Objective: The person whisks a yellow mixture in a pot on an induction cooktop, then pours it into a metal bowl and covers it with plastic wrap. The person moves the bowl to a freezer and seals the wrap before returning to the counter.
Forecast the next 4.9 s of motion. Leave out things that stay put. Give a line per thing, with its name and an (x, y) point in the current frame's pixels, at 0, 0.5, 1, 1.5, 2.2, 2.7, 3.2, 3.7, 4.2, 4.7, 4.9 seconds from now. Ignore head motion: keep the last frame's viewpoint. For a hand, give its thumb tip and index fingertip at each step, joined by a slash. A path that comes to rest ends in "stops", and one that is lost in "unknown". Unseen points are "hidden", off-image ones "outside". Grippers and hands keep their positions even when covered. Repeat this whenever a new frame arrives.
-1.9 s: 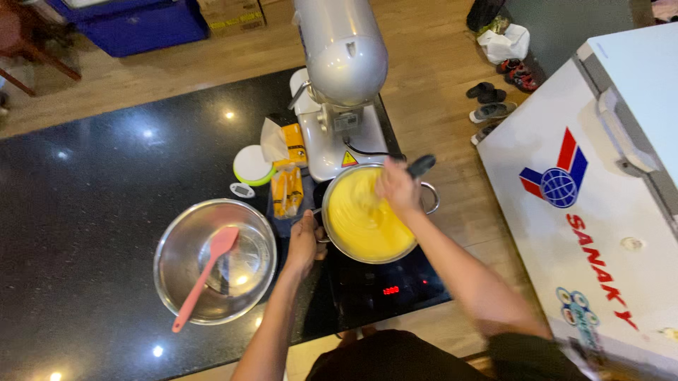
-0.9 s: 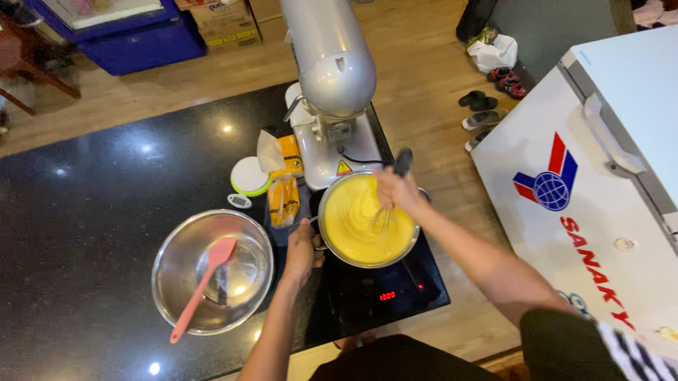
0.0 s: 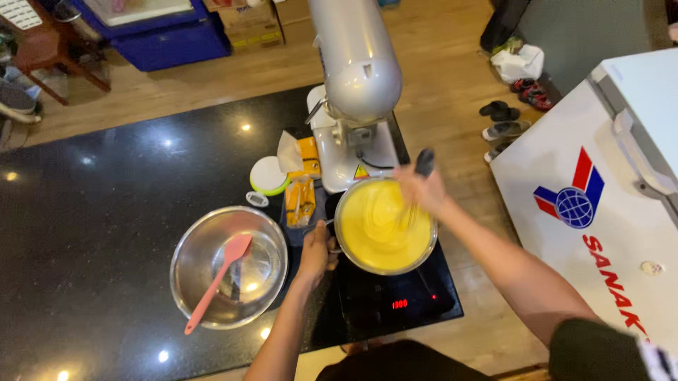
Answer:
metal whisk with black handle: (415, 192) (405, 199) (408, 199) (429, 181) (411, 222) (422, 196) (429, 191) (411, 200) (416, 187) (435, 191) (407, 206)
left hand: (321, 220)/(327, 240) (316, 221)/(324, 239) (321, 244)/(330, 259) (303, 252)/(310, 267) (316, 221)/(325, 226) (320, 214)/(327, 234) (317, 222)/(325, 236) (347, 286)/(356, 297) (435, 327)/(425, 289) (375, 301)/(380, 303) (310, 240)/(322, 249)
right hand: (390, 174)/(403, 188) (397, 174)/(415, 191) (423, 169)/(423, 182) (429, 165)/(432, 195) (413, 185)/(426, 208) (437, 172)/(438, 200) (411, 169)/(419, 192) (399, 173)/(417, 191) (433, 156)/(433, 185) (417, 166)/(428, 191) (402, 174)/(417, 195)

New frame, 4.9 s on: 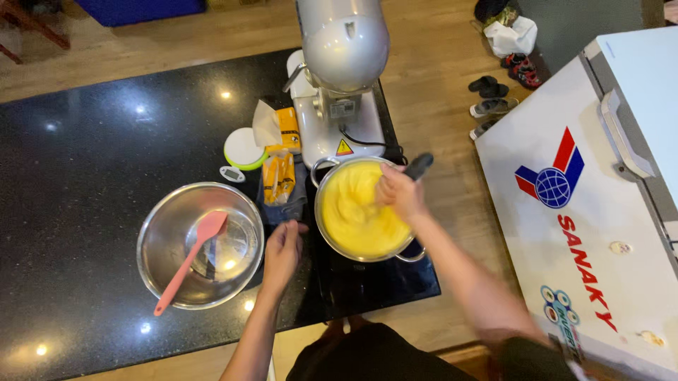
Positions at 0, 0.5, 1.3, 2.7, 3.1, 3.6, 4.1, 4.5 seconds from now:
metal whisk with black handle: (394, 187) (401, 180) (411, 170) (392, 200) (420, 175) (392, 194) (392, 182) (401, 188)
two-handled steel pot: (366, 208) (357, 214) (361, 216) (361, 216) (365, 223) (365, 217) stops
left hand: (293, 222)/(307, 230) (296, 191)/(306, 207) (274, 214)/(288, 228) (293, 195)/(308, 202) (296, 208)/(306, 220) (300, 218)/(316, 232) (265, 216)/(280, 227) (274, 203)/(288, 214)
right hand: (390, 154)/(405, 177) (424, 149)/(423, 178) (398, 154)/(410, 181) (385, 170)/(406, 191) (398, 160)/(406, 187) (382, 165)/(402, 184) (410, 151)/(412, 175) (385, 162)/(401, 178)

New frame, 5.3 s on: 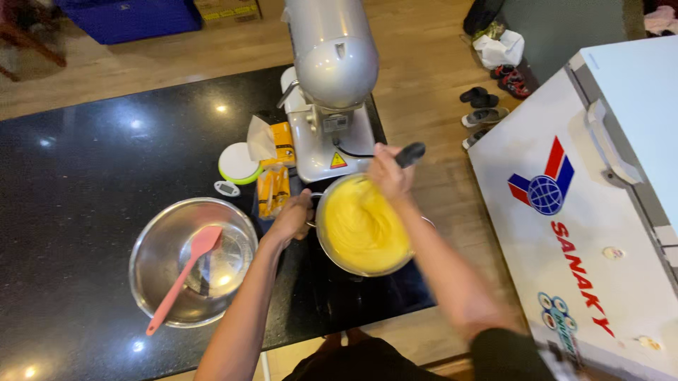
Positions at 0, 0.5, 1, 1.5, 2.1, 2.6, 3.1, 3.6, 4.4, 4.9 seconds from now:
metal whisk with black handle: (386, 173) (378, 201) (402, 183) (397, 201) (398, 198) (403, 190) (426, 187) (394, 200) (415, 175) (421, 189)
left hand: (307, 191)/(307, 210) (295, 203)/(301, 222) (297, 210)/(304, 230) (296, 215)/(304, 238) (302, 242)/(311, 254) (282, 214)/(288, 229) (312, 196)/(316, 217) (304, 196)/(314, 215) (302, 198)/(310, 213) (290, 228)/(288, 227)
right hand: (381, 153)/(388, 175) (376, 170)/(386, 190) (381, 165)/(397, 185) (392, 166)/(405, 190) (396, 164)/(409, 186) (411, 160)/(417, 188) (406, 171)/(414, 195) (393, 167)/(405, 188) (418, 149)/(426, 175) (419, 158)/(429, 182)

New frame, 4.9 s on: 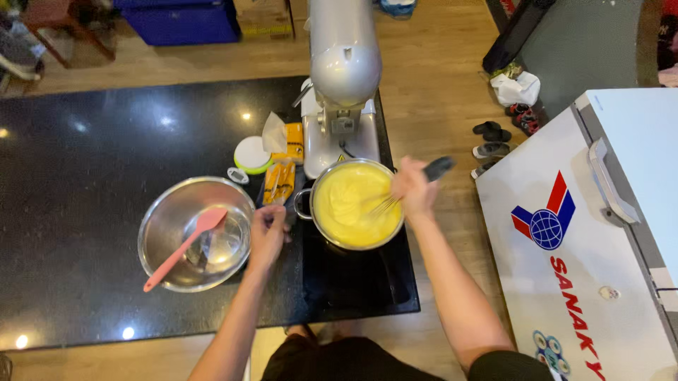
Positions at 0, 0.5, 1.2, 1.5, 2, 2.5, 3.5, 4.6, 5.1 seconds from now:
metal whisk with black handle: (407, 188) (429, 208) (418, 210) (422, 214) (424, 213) (268, 261) (253, 273) stops
two-handled steel pot: (358, 204) (358, 204) (358, 204) (358, 204) (358, 204) (358, 204) (367, 207) (226, 161) (208, 159)
steel mixing bowl: (197, 234) (199, 227) (235, 263) (247, 255) stops
pink silicone spatula: (186, 246) (186, 246) (186, 246) (235, 280) (240, 267) (216, 263) (409, 184) (307, 107) (344, 116)
left hand: (281, 210)/(280, 209) (257, 266)/(230, 250) (246, 290)/(215, 276) (244, 300)/(229, 306) (244, 290)/(231, 291) (218, 287)/(210, 292) (302, 191)/(298, 195) (157, 188)/(153, 209) (127, 225)/(108, 237)
right hand: (405, 156)/(412, 179) (483, 207)/(467, 227) (472, 217)/(456, 234) (472, 218)/(455, 235) (485, 221)/(462, 241) (243, 269)/(253, 272) (423, 209)/(423, 201) (296, 146)/(292, 147) (309, 173)/(307, 164)

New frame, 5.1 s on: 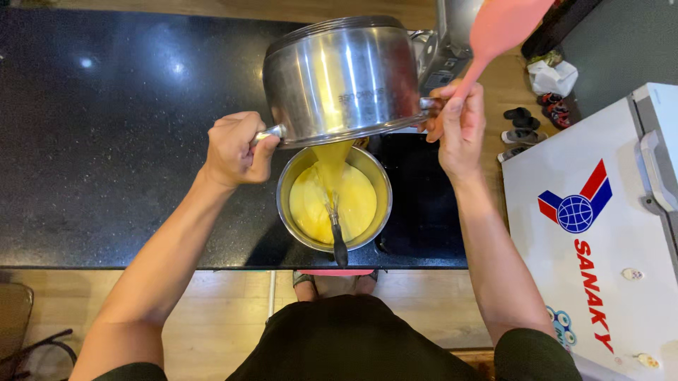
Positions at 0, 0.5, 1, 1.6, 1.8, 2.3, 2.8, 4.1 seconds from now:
two-handled steel pot: (341, 85) (315, 124) (308, 116) (317, 125) (315, 124) (314, 122) (318, 133) (317, 138)
pink silicone spatula: (482, 55) (404, 161) (370, 121) (352, 160) (333, 165) (336, 166) (293, 153) (320, 150)
left hand: (280, 133)/(256, 145) (268, 127)/(254, 147) (281, 132)/(266, 148) (284, 143)/(267, 158) (282, 142)/(266, 157) (275, 137)/(264, 155) (270, 124)/(264, 151) (277, 135)/(264, 153)
right hand: (456, 102)/(446, 96) (402, 188)/(403, 177) (380, 141)/(388, 139) (363, 181)/(368, 179) (352, 185)/(359, 186) (358, 193)/(365, 191) (298, 165)/(294, 152) (326, 151)/(343, 156)

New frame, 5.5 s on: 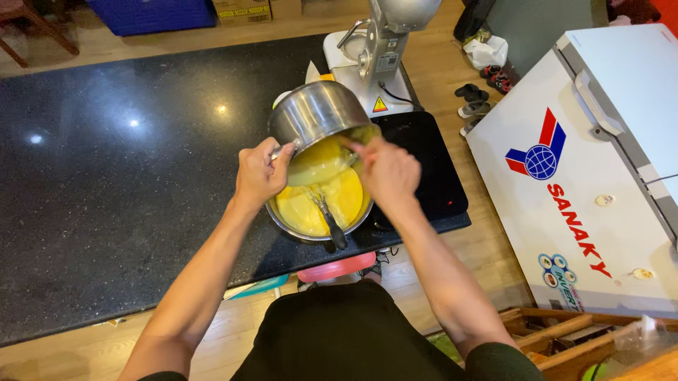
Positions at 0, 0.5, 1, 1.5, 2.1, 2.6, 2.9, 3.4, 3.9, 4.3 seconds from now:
two-handled steel pot: (320, 130) (328, 124) (320, 112) (311, 111) (319, 107) (311, 115) (315, 112) (313, 118) stops
pink silicone spatula: (355, 147) (351, 165) (355, 161) (342, 175) (330, 186) (350, 182) (358, 170) (346, 194) (362, 181) (343, 192)
left hand: (292, 145)/(278, 162) (295, 157)/(278, 171) (285, 150)/(269, 165) (280, 144)/(268, 158) (285, 144)/(273, 160) (281, 145)/(268, 161) (284, 147)/(270, 164) (286, 145)/(272, 162) (278, 142)/(265, 162) (284, 140)/(273, 162)
right hand: (360, 151)/(370, 155) (353, 166)/(363, 164) (367, 174)/(373, 173) (370, 187)/(381, 189) (345, 197)/(351, 200) (374, 198)/(385, 201) (375, 189)/(385, 193) (370, 204)/(377, 206) (385, 198)/(395, 200) (372, 206)/(383, 208)

